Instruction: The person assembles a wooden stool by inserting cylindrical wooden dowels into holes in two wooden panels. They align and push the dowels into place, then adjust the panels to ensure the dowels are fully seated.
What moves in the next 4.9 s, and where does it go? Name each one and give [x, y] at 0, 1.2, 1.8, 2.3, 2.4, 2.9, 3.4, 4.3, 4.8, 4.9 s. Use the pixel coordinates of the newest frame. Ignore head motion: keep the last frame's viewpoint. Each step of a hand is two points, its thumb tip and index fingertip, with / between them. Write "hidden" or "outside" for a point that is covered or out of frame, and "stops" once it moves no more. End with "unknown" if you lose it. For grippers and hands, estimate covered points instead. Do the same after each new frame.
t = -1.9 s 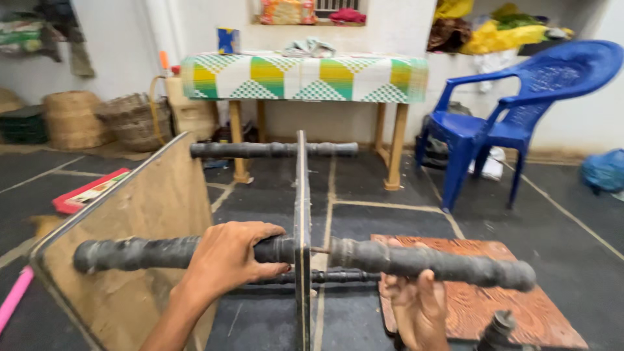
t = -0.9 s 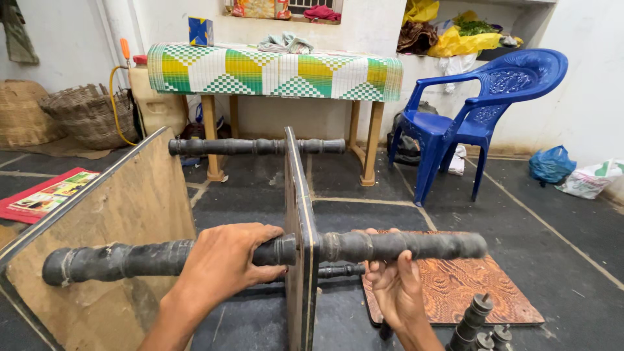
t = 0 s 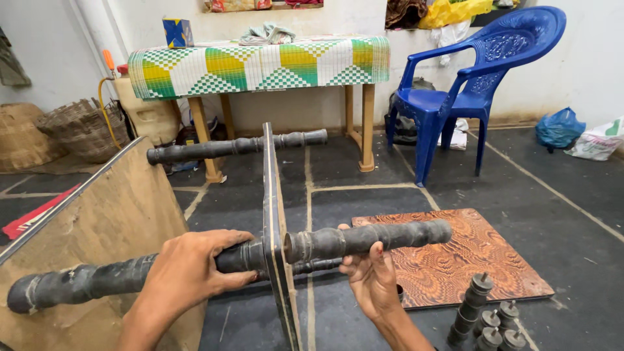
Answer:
black turned stool leg: [369, 239] [385, 232] [390, 222] [389, 234] [391, 235] [392, 236] [387, 236] [389, 252] [378, 246] [377, 247]
stool frame of wooden panels and black legs: [177, 258] [154, 271] [158, 267] [155, 273] stops
left hand: [254, 273]/[250, 232] [251, 274]/[236, 254] [253, 271]/[237, 254] [266, 286]/[253, 230] [266, 294]/[255, 221] [302, 293]/[305, 261] [331, 253]/[332, 225] [311, 291]/[277, 225] [281, 301]/[244, 240] [281, 303]/[244, 239]
right hand: [380, 243]/[358, 226] [382, 224]/[364, 221] [389, 235]/[363, 215] [381, 229]/[366, 233] [383, 230]/[369, 232] [381, 234]/[364, 240] [386, 238]/[360, 247] [347, 267]/[349, 234] [343, 269]/[337, 230] [343, 270]/[337, 230]

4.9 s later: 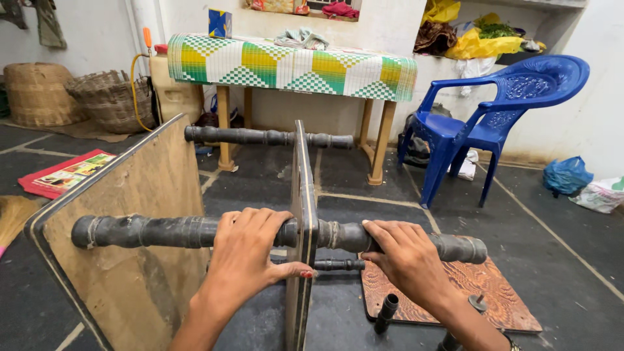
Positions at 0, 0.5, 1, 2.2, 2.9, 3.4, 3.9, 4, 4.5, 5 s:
black turned stool leg: [402, 242] [405, 241] [408, 227] [398, 254] [393, 245] [393, 255] [400, 262] [402, 264] [408, 221] [388, 245]
left hand: [312, 275]/[285, 214] [292, 264]/[282, 220] [281, 253]/[272, 235] [277, 245]/[273, 230] [281, 239]/[270, 225] [276, 235]/[269, 225] [277, 239]/[272, 224] [279, 242]/[274, 226] [282, 242]/[274, 226] [284, 242]/[285, 212]
right hand: [366, 258]/[368, 221] [366, 256]/[369, 222] [370, 246]/[367, 211] [347, 260]/[357, 225] [345, 259]/[336, 219] [342, 259]/[337, 223] [343, 280]/[346, 240] [344, 283]/[344, 233] [360, 241]/[352, 213] [350, 260]/[336, 219]

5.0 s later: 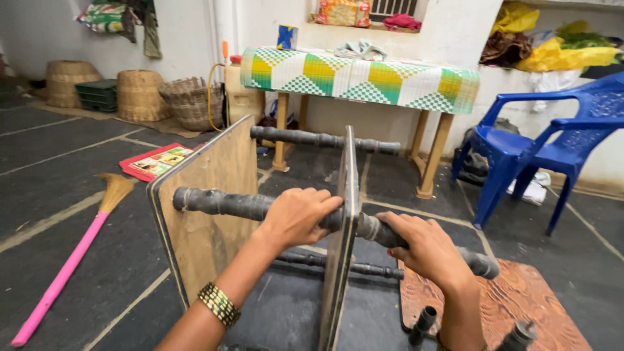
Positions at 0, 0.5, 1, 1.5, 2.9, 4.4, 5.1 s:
black turned stool leg: [427, 246] [442, 241] [431, 237] [440, 232] [443, 234] [450, 236] [460, 227]
stool frame of wooden panels and black legs: [260, 214] [258, 210] [268, 209] [271, 210] [273, 204] [268, 210] [257, 208]
left hand: [330, 230]/[334, 205] [336, 244]/[336, 202] [326, 237]/[328, 203] [329, 237]/[330, 204] [369, 253]/[365, 174] [373, 242]/[365, 208] [339, 260]/[330, 199]
right hand: [389, 255]/[379, 216] [394, 251]/[378, 205] [394, 250]/[378, 211] [394, 241]/[377, 211] [391, 242]/[379, 208] [410, 259]/[407, 231] [414, 234]/[418, 217]

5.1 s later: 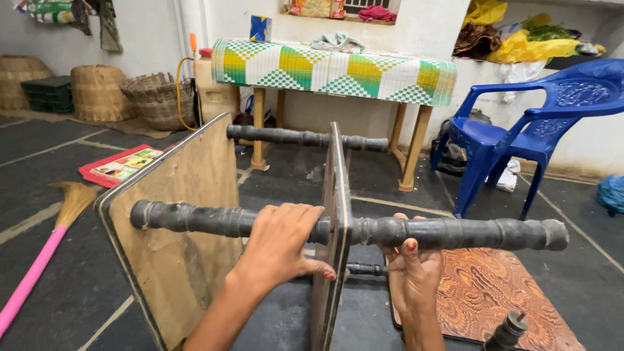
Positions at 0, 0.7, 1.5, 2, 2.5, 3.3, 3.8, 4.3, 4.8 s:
black turned stool leg: [458, 233] [463, 241] [433, 234] [439, 240] [449, 244] [434, 252] [442, 247] [441, 249] [447, 242]
left hand: [333, 277]/[319, 208] [310, 242]/[310, 233] stops
right hand: [411, 243]/[413, 222] [411, 233]/[414, 223] [398, 256]/[401, 221] [397, 244]/[396, 225] [420, 240]/[403, 215] [407, 259]/[398, 228] [413, 254]/[403, 241] [410, 255]/[396, 225] [411, 243]/[395, 224]

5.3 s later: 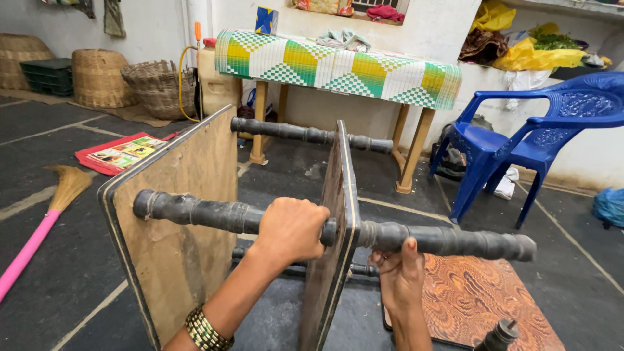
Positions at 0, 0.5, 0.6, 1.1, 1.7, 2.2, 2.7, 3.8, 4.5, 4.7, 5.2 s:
black turned stool leg: [446, 242] [450, 249] [449, 247] [451, 250] [443, 247] [440, 251] [435, 251] [425, 263] [423, 272] stops
right hand: [411, 240]/[392, 232] [413, 252]/[403, 222] [413, 252]/[399, 231] [416, 258]/[405, 219] [413, 248]/[393, 236] [414, 270]/[400, 256] [377, 292]/[376, 284] [364, 249]/[368, 226] [362, 258]/[370, 232] [363, 257]/[371, 233] [366, 255]/[372, 231]

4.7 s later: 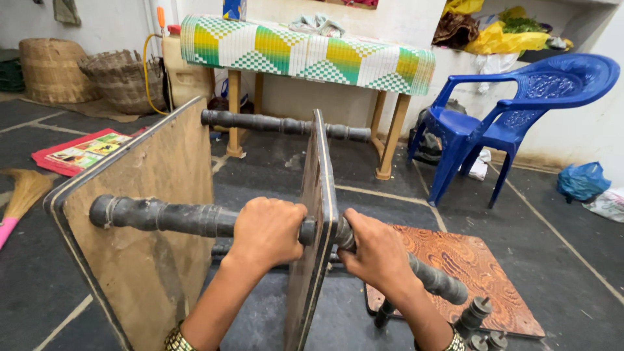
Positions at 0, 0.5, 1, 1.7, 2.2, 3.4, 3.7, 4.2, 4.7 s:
black turned stool leg: [402, 262] [402, 258] [400, 261] [398, 260] [415, 239] [408, 218] [414, 236] [406, 223] [408, 253]
left hand: [293, 236]/[291, 226] [295, 233]/[291, 225] [292, 234]/[289, 226] [304, 233]/[333, 173] [307, 235]/[327, 184] [304, 231]/[328, 184] [304, 229]/[330, 185] [307, 228]/[330, 184] [310, 226]/[329, 186]
right hand: [342, 249]/[349, 224] [346, 247]/[351, 223] [344, 247]/[350, 224] [339, 249]/[347, 225] [349, 232]/[346, 215] [351, 227]/[343, 202] [343, 240]/[351, 216] [347, 242]/[344, 209] [346, 247]/[343, 213]

